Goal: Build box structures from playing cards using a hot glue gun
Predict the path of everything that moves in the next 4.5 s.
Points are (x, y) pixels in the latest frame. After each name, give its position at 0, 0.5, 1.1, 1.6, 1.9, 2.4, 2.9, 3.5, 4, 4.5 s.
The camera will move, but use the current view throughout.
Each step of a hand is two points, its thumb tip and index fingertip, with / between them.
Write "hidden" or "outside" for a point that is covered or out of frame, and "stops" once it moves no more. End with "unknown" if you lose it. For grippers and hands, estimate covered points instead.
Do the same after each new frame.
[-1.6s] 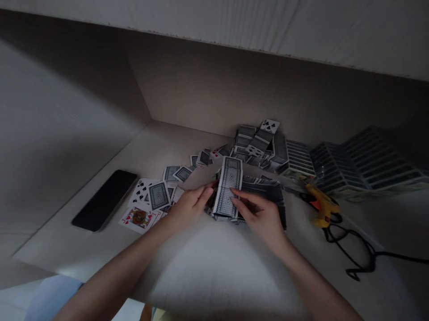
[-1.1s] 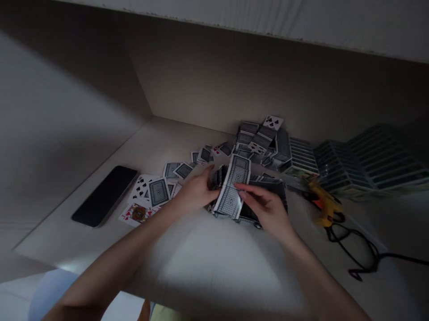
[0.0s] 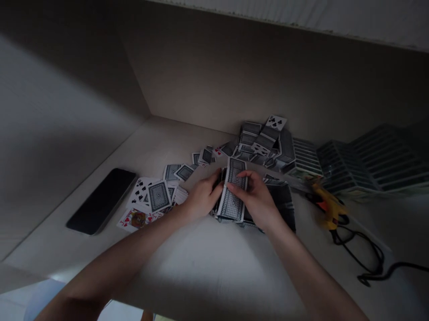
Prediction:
open box made of playing cards: (255, 203) (254, 202) (254, 202) (255, 200) (254, 200) (254, 200) (255, 199) (255, 200) (255, 198) (240, 187)
long patterned playing card strip: (233, 190) (232, 190) (231, 189) (231, 188) (230, 188) (228, 188) (230, 188) (230, 188) (229, 187) (222, 197)
left hand: (224, 182)/(227, 170) (219, 181)/(222, 170) (217, 180)/(222, 171) (221, 181)/(222, 171) (220, 179)/(224, 169) (228, 172)/(226, 168) (231, 173)/(230, 169) (229, 173)/(228, 167) (231, 173)/(229, 168) (211, 194)/(206, 194)
right hand: (228, 183)/(239, 178) (226, 184)/(235, 178) (224, 184)/(233, 177) (225, 184)/(230, 176) (228, 181)/(229, 176) (228, 181)/(229, 173) (237, 216)/(238, 206) (226, 212)/(236, 226) (231, 217)/(238, 221) (256, 203)/(248, 206)

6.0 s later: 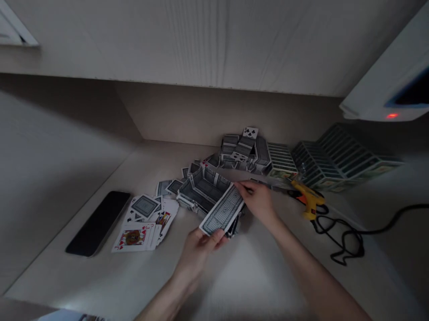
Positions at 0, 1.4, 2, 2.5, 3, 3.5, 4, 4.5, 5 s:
open box made of playing cards: (210, 198) (217, 200) (217, 201) (222, 196) stops
long patterned playing card strip: (223, 210) (241, 202) (242, 201) (247, 194) stops
left hand: (226, 230)/(224, 232) (229, 238)/(235, 234) (229, 228)/(230, 224) (241, 218)/(242, 220) (241, 215)/(241, 218) (244, 218)/(239, 216) (243, 217)/(236, 216) (249, 228)/(239, 218) (250, 217)/(241, 223)
right hand: (237, 184)/(234, 188) (242, 226)/(235, 203) (245, 225)/(234, 204) (251, 215)/(260, 204) (258, 215)/(254, 212) (255, 217)/(260, 217) (257, 211)/(262, 217) stops

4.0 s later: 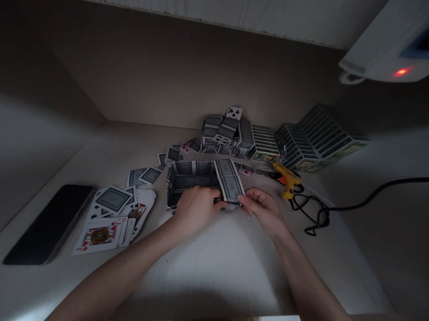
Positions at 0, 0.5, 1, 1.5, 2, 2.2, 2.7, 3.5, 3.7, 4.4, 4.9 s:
left hand: (225, 203)/(219, 203) (231, 214)/(222, 205) (232, 203)/(224, 210) (230, 201)/(217, 212) (229, 202)/(219, 210) (225, 203)/(220, 207) (222, 202)/(221, 203) (228, 203)/(222, 207) (228, 203)/(222, 207) (231, 207)/(226, 202) (233, 199)/(227, 204)
right hand: (240, 196)/(244, 202) (238, 196)/(245, 201) (237, 197)/(244, 201) (239, 202)/(232, 191) (240, 202)/(230, 197) (242, 207)/(230, 200) (238, 202)/(226, 196) (242, 197)/(242, 186) (248, 195)/(244, 192) (236, 206)/(238, 193) (236, 205)/(238, 195)

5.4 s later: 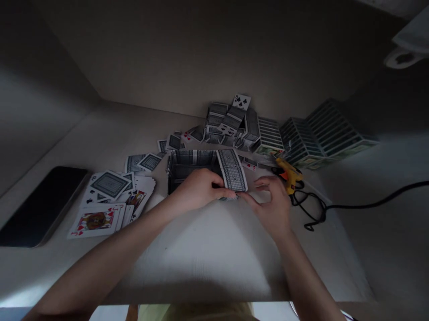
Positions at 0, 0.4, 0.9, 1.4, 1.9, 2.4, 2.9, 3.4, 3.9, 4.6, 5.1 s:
open box made of playing cards: (203, 173) (204, 174) (195, 171) (206, 164) (215, 164) (212, 160) (211, 160) (220, 163) stops
long patterned playing card strip: (232, 170) (228, 167) (220, 199) (204, 197) (214, 189) (205, 183) (210, 184) (215, 187) stops
left hand: (234, 196)/(226, 197) (207, 200)/(208, 197) (177, 171)/(191, 171) (210, 159)/(200, 133) (219, 193)/(211, 142) (201, 176)/(208, 143) (198, 165)/(203, 140) (209, 179)/(214, 149) (213, 202)/(218, 168) (213, 200)/(218, 172) (214, 199)/(219, 169)
right hand: (242, 192)/(248, 184) (229, 192)/(223, 193) (218, 185)/(219, 191) (213, 171)/(217, 173) (223, 177)/(224, 186) (213, 174)/(218, 186) (218, 178)/(219, 189) (219, 176)/(229, 186) (219, 180)/(221, 183) (218, 178)/(219, 179) (220, 183)/(223, 186)

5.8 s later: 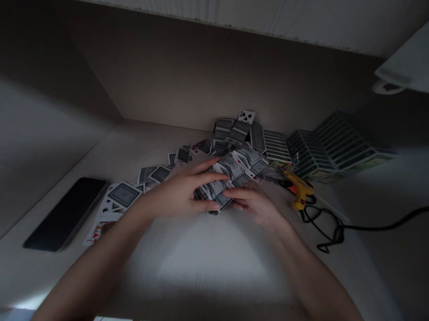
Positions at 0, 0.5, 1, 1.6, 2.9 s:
open box made of playing cards: (229, 177) (227, 177) (229, 175) (217, 185) (226, 186)
long patterned playing card strip: (221, 199) (218, 196) (218, 192) (208, 199) (216, 201)
left hand: (219, 209)/(227, 178) (216, 205)/(226, 175) (222, 209)/(229, 170) (207, 183)/(214, 157) (212, 201)/(226, 172)
right hand: (223, 193)/(226, 190) (226, 195)/(234, 199) (225, 190)/(234, 199) (238, 181)/(232, 177) (237, 187)/(220, 185)

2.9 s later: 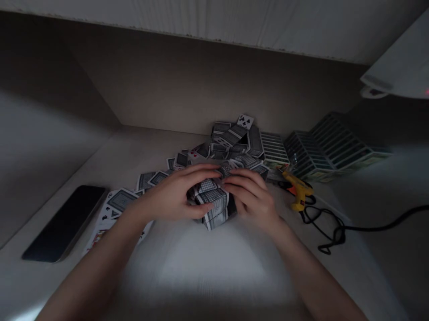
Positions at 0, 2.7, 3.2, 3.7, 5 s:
open box made of playing cards: (225, 190) (215, 182) (212, 181) stops
long patterned playing card strip: (215, 205) (209, 203) (208, 202) stops
yellow hot glue gun: (299, 189) (274, 176) (243, 166) (235, 172) (235, 177)
left hand: (211, 205)/(225, 176) (206, 194)/(188, 161) unknown
right hand: (235, 191)/(219, 189) (263, 186)/(270, 192) (227, 183)/(243, 173) (235, 185)/(244, 178) (249, 183)/(238, 163)

